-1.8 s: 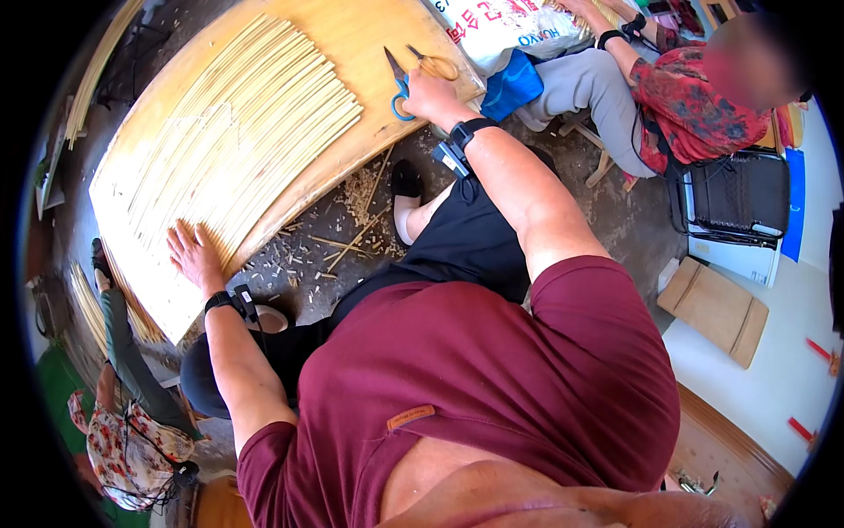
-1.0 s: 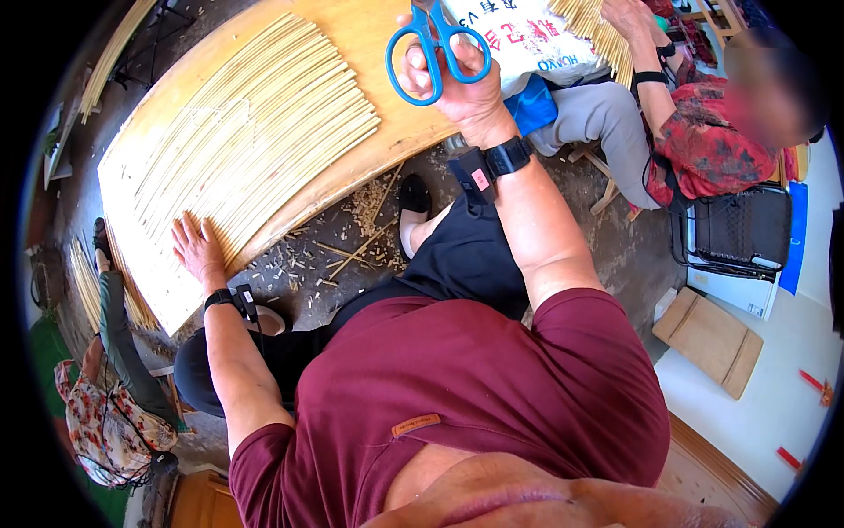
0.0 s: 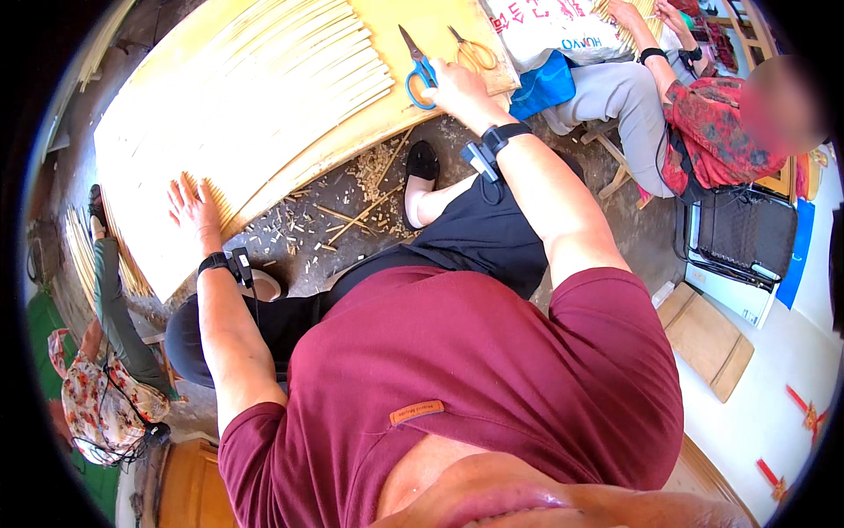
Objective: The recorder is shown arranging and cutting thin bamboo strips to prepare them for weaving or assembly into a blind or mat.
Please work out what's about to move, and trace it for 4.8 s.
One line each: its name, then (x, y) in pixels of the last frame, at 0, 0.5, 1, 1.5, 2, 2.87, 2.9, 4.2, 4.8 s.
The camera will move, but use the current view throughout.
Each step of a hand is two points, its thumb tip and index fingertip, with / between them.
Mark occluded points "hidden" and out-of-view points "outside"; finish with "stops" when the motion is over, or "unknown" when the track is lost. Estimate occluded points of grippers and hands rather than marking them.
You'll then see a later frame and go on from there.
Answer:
blue-handled scissors: (419, 66) (426, 20) outside (473, 0) (485, 5) (466, 3) (466, 1) (419, 19) (428, 65)
right hand: (430, 82)/(441, 69) (442, 26)/(411, 30) outside/(426, 5) (516, 3)/(453, 0) (520, 11)/(462, 8) (492, 20)/(439, 14) (494, 20)/(439, 15) (443, 33)/(438, 9) (436, 71)/(443, 67)

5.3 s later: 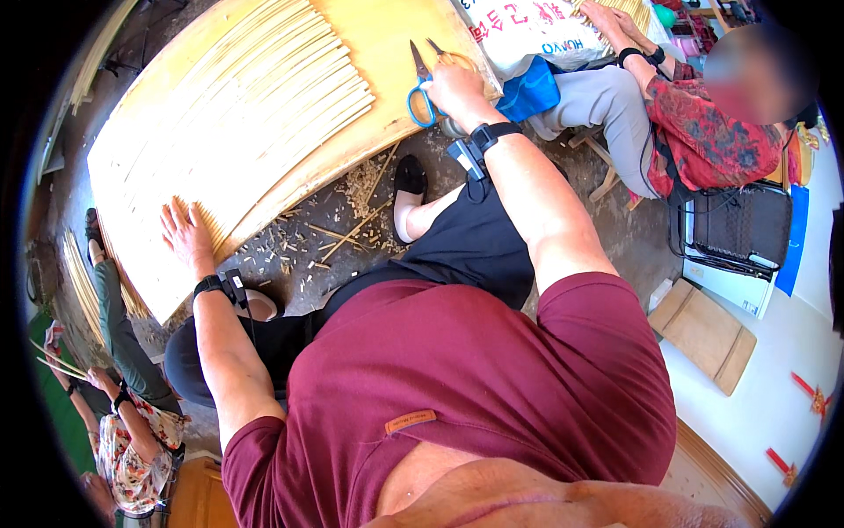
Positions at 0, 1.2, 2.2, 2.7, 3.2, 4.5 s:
blue-handled scissors: (423, 81) (424, 80) (410, 82) (417, 82) (418, 81) (401, 34)
right hand: (435, 79)/(441, 77) (434, 96)/(441, 81) (433, 82)/(426, 88) (430, 98)/(438, 89) (425, 101)/(437, 90) (444, 46)/(382, 70)

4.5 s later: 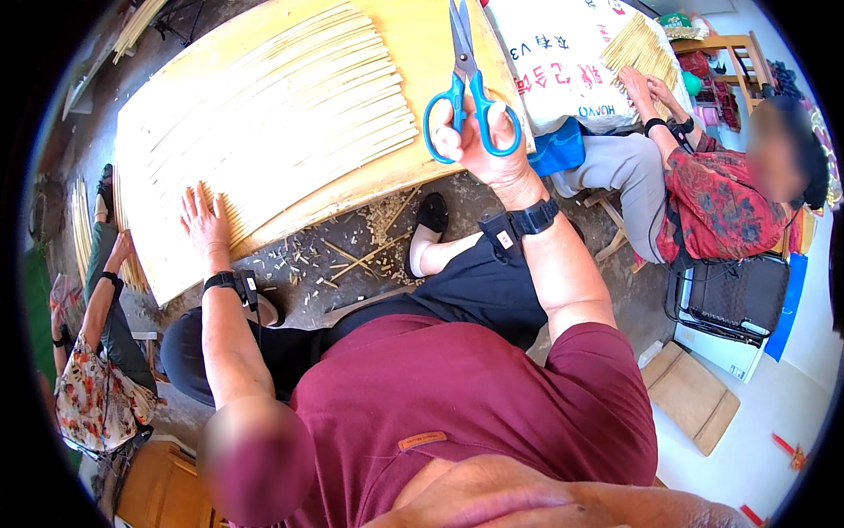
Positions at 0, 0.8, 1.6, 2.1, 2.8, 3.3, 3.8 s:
blue-handled scissors: (467, 82) (561, 79) (587, 97) (588, 101) (591, 98) (463, 116) (461, 123)
right hand: (507, 105)/(442, 112) (582, 84)/(545, 76) (598, 97)/(577, 92) (596, 99)/(574, 94) (596, 95)/(576, 93) (465, 128)/(479, 130) (484, 108)/(491, 107)

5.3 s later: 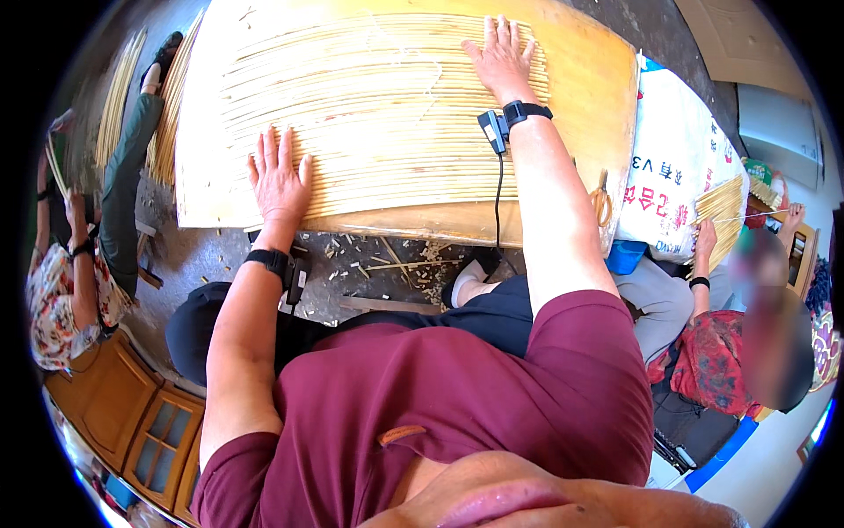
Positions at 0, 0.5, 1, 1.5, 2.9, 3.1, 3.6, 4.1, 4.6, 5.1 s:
blue-handled scissors: (572, 211) (572, 211) (572, 211) (577, 207) (582, 231) (576, 247) (579, 249) (548, 254) (397, 297) (373, 287)
mat of bamboo strips: (382, 111) (382, 111) (382, 111) (390, 105) (395, 143) (395, 143) (395, 143) (395, 143) (395, 143) (398, 164)
left hand: (306, 152)/(287, 124) (314, 149)/(293, 122) (319, 131)/(298, 106) (310, 138)/(290, 114) (438, 248)/(451, 226) (530, 244)/(588, 236) (532, 233)/(576, 229) (379, 291)/(372, 287) (274, 212)/(277, 204) (290, 200)/(292, 199)
right hand: (463, 37)/(493, 10) (524, 39)/(541, 15) (732, 305)/(724, 264) (572, 243)/(579, 232) (603, 261)/(573, 240) (603, 301)/(569, 257) (606, 305)/(574, 258) (585, 304)/(536, 266) (390, 319)/(386, 310) (359, 306)/(365, 302)

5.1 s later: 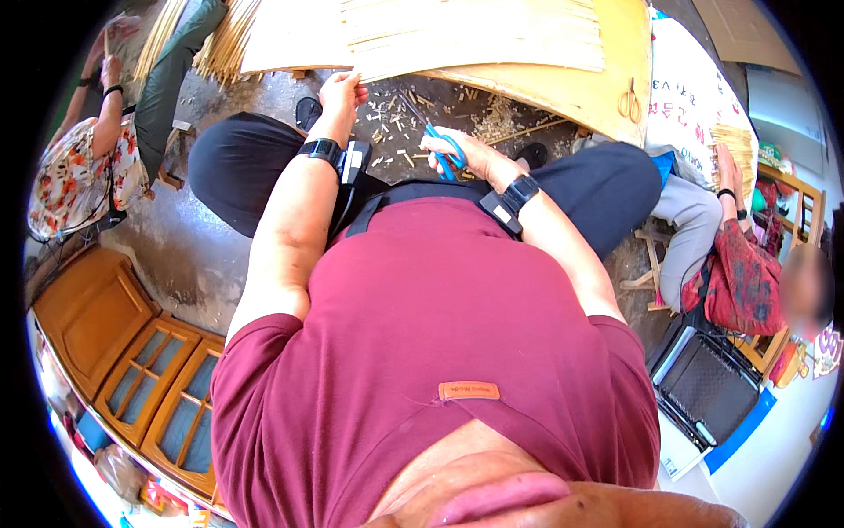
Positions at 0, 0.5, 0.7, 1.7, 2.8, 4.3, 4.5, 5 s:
blue-handled scissors: (434, 136) (413, 132) (410, 128) (417, 129) (412, 124) stops
left hand: (358, 67)/(359, 70) (383, 94)/(390, 95) (381, 90)/(385, 81) (415, 114)/(423, 121) (413, 105)/(415, 113) stops
right hand: (424, 136)/(425, 146) (401, 126)/(407, 138) (396, 123)/(403, 135) (398, 129)/(400, 138) (390, 123)/(397, 134) (399, 134)/(401, 140) (397, 131)/(397, 136) (395, 127)/(396, 132)

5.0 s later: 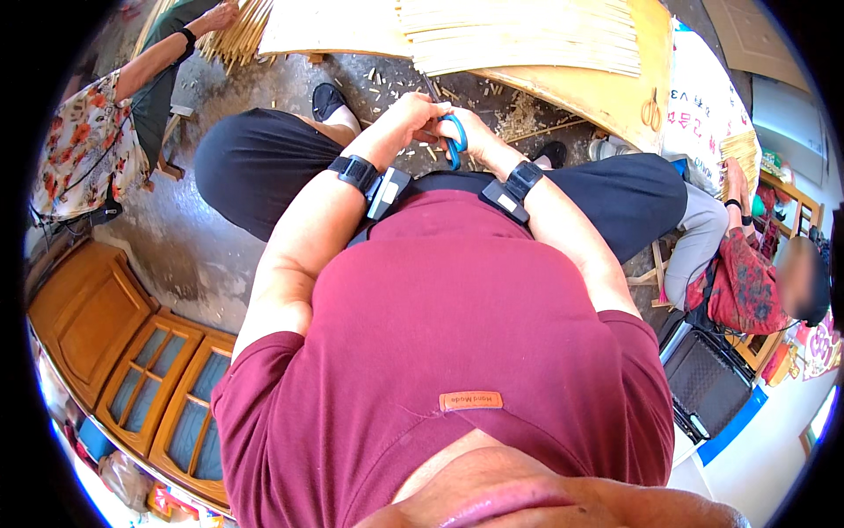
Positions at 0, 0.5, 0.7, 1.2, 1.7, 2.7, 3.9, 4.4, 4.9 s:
left hand: (449, 103)/(448, 111) (450, 104)/(450, 111) (448, 105)/(448, 110) (448, 100)/(447, 108) (447, 101)/(446, 107) (409, 65)/(415, 76) (426, 74)/(420, 78) (463, 106)/(436, 101) (462, 109)/(444, 105)
right hand: (432, 123)/(429, 127) (433, 127)/(434, 128) (435, 128)/(433, 126) (432, 124)/(428, 129) (433, 127)/(427, 130) (451, 135)/(450, 134) (434, 125)/(435, 126) (425, 123)/(429, 128) (428, 120)/(427, 119)

